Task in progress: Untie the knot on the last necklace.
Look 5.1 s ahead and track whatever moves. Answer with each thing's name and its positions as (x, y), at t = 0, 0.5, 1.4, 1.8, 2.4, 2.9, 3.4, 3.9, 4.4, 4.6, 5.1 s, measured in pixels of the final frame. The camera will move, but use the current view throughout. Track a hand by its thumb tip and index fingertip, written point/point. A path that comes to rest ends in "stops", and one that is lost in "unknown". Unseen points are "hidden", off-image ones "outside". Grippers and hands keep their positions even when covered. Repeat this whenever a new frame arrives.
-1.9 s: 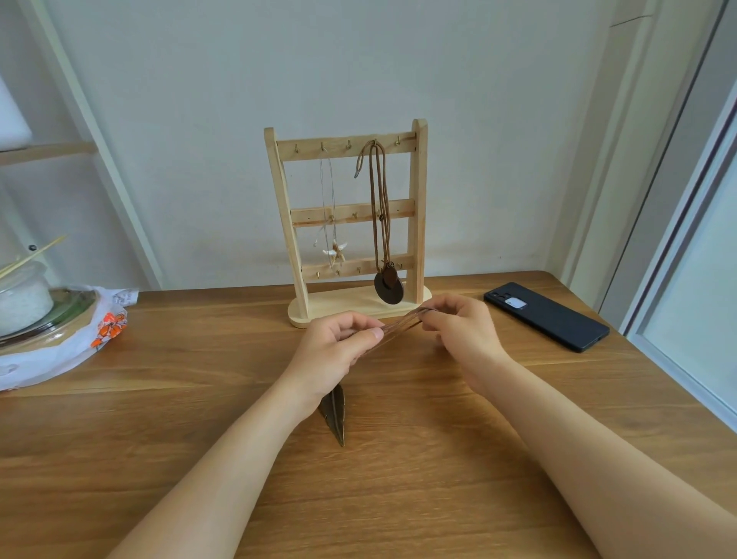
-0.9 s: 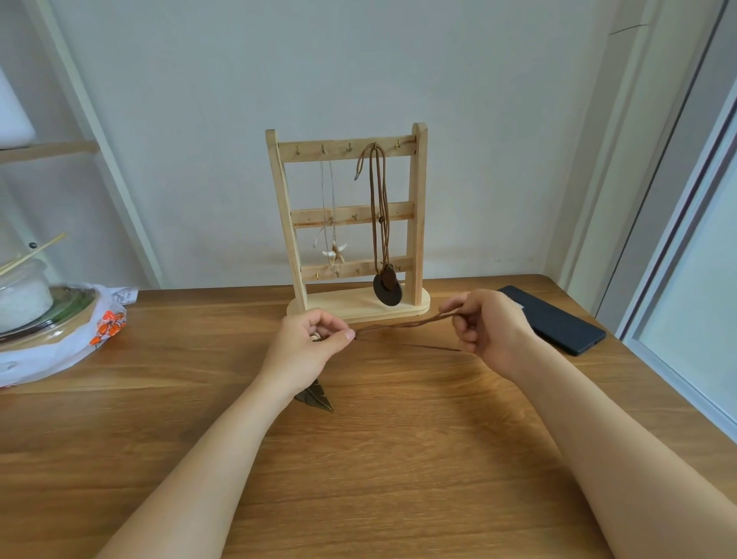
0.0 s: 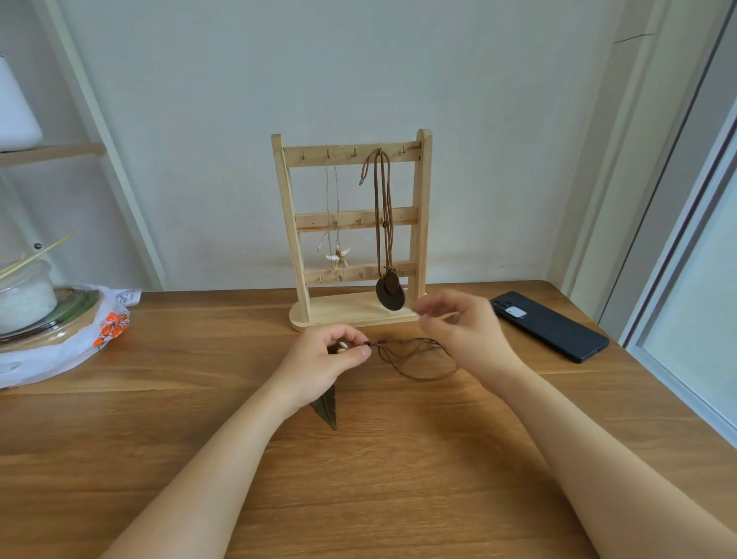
left hand: (367, 348)/(370, 346) (376, 353)/(377, 346) (365, 346)/(369, 338) (373, 353)/(382, 343) (367, 342)/(374, 361) (355, 342)/(362, 354) (363, 346)/(366, 341) (373, 350)/(383, 350) (367, 349)/(375, 357) stops
right hand: (427, 317)/(416, 307) (409, 329)/(406, 329) (506, 283)/(506, 284) (420, 317)/(413, 303) (410, 323)/(406, 327) (489, 283)/(486, 279) (497, 289)/(505, 287) (391, 353)/(376, 340) (401, 339)/(397, 334) (388, 355)/(380, 349) (387, 354)/(380, 341)

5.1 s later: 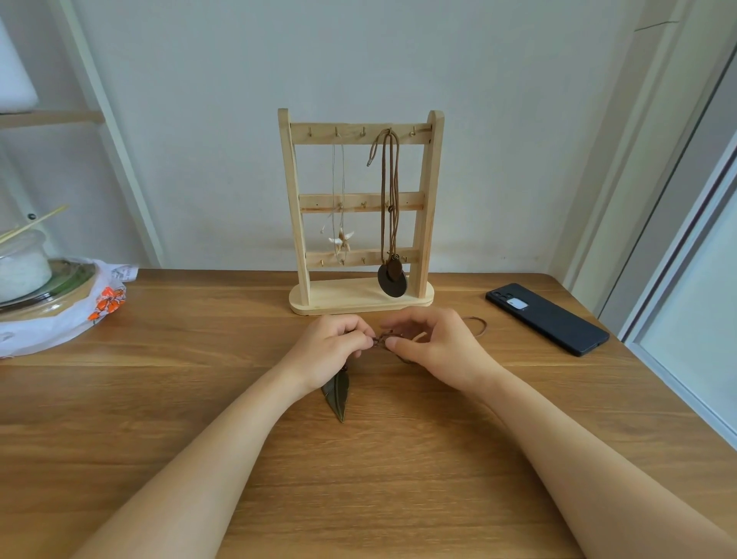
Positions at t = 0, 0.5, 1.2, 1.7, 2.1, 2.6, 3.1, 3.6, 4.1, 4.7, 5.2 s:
left hand: (369, 336)/(378, 346) (361, 332)/(369, 337) (371, 339)/(372, 332) (377, 344)/(377, 336) (375, 343)/(376, 335) (368, 334)/(372, 335) (366, 332)/(371, 335) (354, 329)/(355, 321) (377, 337)/(380, 329) (377, 336)/(383, 337) (374, 334)/(382, 345)
right hand: (389, 340)/(383, 328) (426, 307)/(415, 310) (465, 281)/(469, 272) (398, 327)/(396, 327) (390, 335)/(388, 318) (390, 332)/(384, 323) (409, 312)/(407, 312) (519, 285)/(519, 283) (387, 335)/(384, 326) (397, 331)/(393, 334) (393, 333)/(385, 327)

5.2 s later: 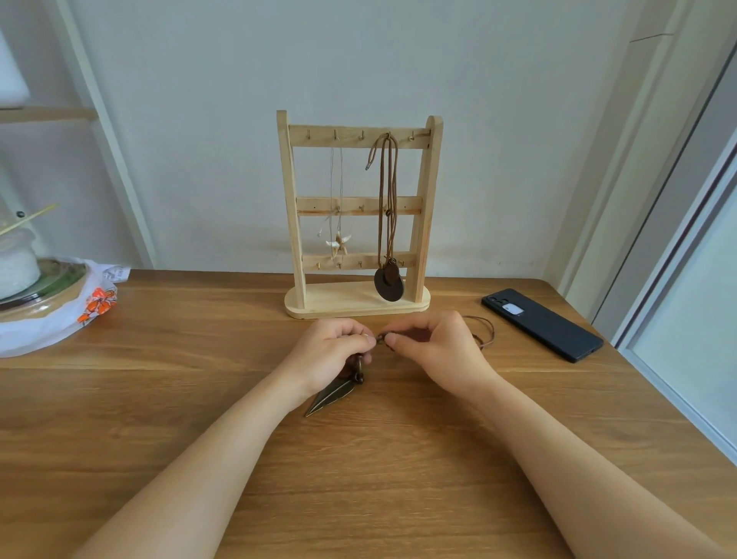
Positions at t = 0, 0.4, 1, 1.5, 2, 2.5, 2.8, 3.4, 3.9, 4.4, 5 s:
left hand: (370, 337)/(378, 348) (370, 340)/(377, 348) (368, 339)/(374, 349) (364, 336)/(369, 333) (371, 330)/(379, 337) (367, 328)/(363, 352) (368, 329)/(372, 344) (372, 337)/(382, 345) (359, 335)/(370, 341) (353, 332)/(360, 329) (373, 337)/(376, 335)
right hand: (389, 336)/(381, 330) (385, 335)/(378, 325) (413, 297)/(414, 329) (519, 286)/(517, 284) (385, 341)/(385, 318) (386, 341)/(380, 325) (393, 327)/(390, 329) (391, 329)/(389, 331) (481, 273)/(486, 281) (522, 287)/(531, 279) (389, 336)/(385, 331)

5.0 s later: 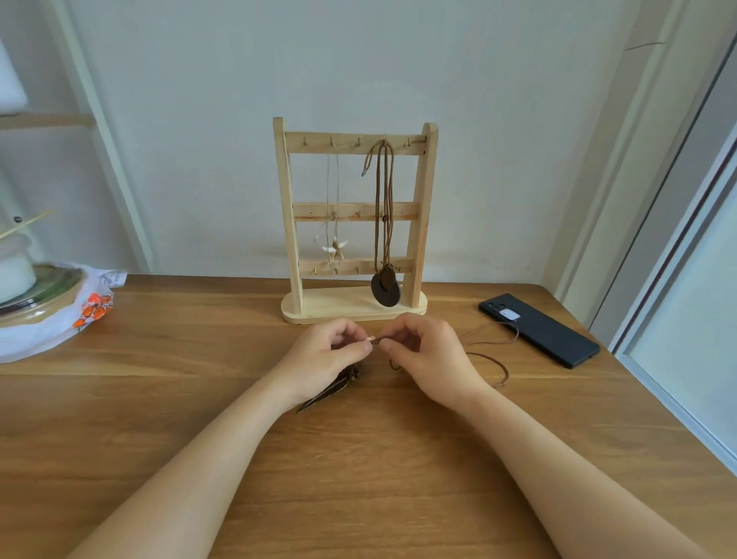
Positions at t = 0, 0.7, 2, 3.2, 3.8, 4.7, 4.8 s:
brown cord necklace with leaf pendant: (375, 341) (371, 349) (374, 362) (365, 353) (364, 352) (343, 359) (345, 344)
left hand: (369, 343)/(372, 342) (364, 347)/(375, 346) (372, 354)/(377, 362) (356, 346)/(354, 368) (337, 346)/(342, 339) (351, 317)/(358, 314) (340, 326)/(345, 311)
right hand: (385, 342)/(381, 337) (383, 352)/(370, 344) (382, 357)/(372, 353) (389, 334)/(395, 361) (508, 289)/(516, 300) (373, 332)/(366, 323) (416, 310)/(404, 310)

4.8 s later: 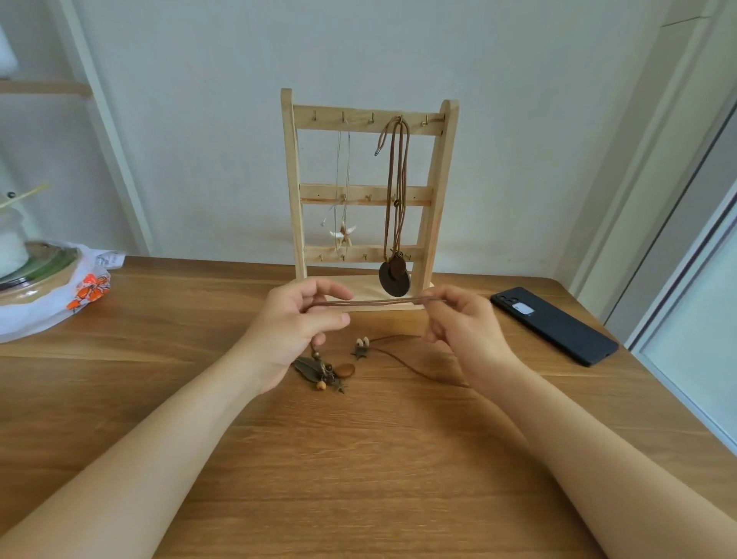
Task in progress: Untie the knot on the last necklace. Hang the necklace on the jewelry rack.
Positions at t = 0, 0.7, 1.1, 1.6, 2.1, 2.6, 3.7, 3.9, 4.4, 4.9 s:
brown cord necklace with leaf pendant: (352, 334) (360, 334) (346, 305) (348, 211) (380, 170) (392, 173) (368, 217) (372, 218) (370, 235) (376, 233)
left hand: (348, 315)/(354, 299) (302, 267)/(311, 282) (329, 252)/(331, 264) (337, 115)/(362, 108) (348, 40)/(366, 29) (354, 92)/(354, 92) (352, 224)/(364, 217) (354, 223)/(360, 223) (360, 231)/(360, 239) (381, 235)/(364, 245)
right hand: (428, 301)/(415, 300) (465, 307)/(456, 304) (417, 284)/(408, 275) (366, 158)/(351, 125) (386, 62)/(382, 69) (405, 95)/(395, 95) (347, 265)/(344, 253) (349, 260)/(333, 270) (363, 266)/(352, 289) (355, 279)/(347, 301)

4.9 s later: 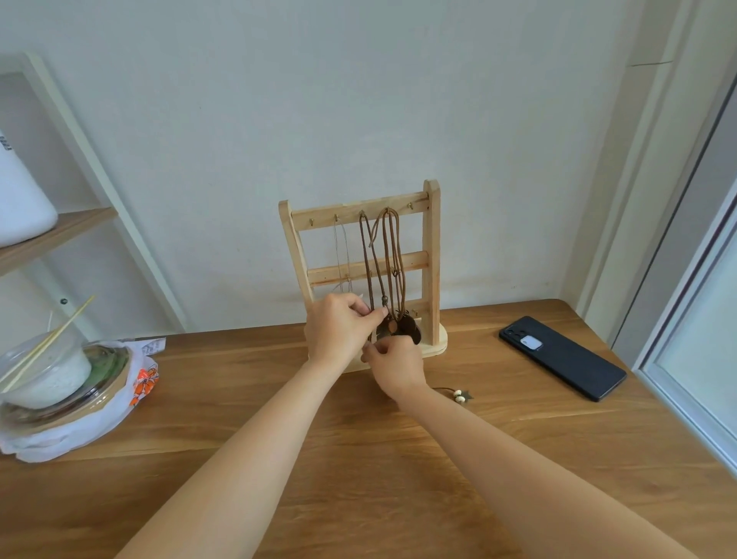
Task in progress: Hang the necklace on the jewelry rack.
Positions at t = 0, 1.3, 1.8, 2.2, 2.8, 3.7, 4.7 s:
brown cord necklace with leaf pendant: (381, 299) (378, 295) (378, 295) (386, 291) (385, 293) (374, 288) (371, 286)
left hand: (386, 304)/(371, 316) (375, 301)/(372, 312) (378, 301)/(372, 321) (374, 306)/(362, 319) (370, 318)/(381, 310) (383, 319)/(381, 323) (365, 326)/(364, 317)
right hand: (368, 342)/(364, 363) (367, 335)/(354, 340) (383, 336)/(373, 355) (385, 315)/(381, 342) (386, 320)/(376, 320) (390, 212)/(379, 224) (367, 253)/(371, 276)

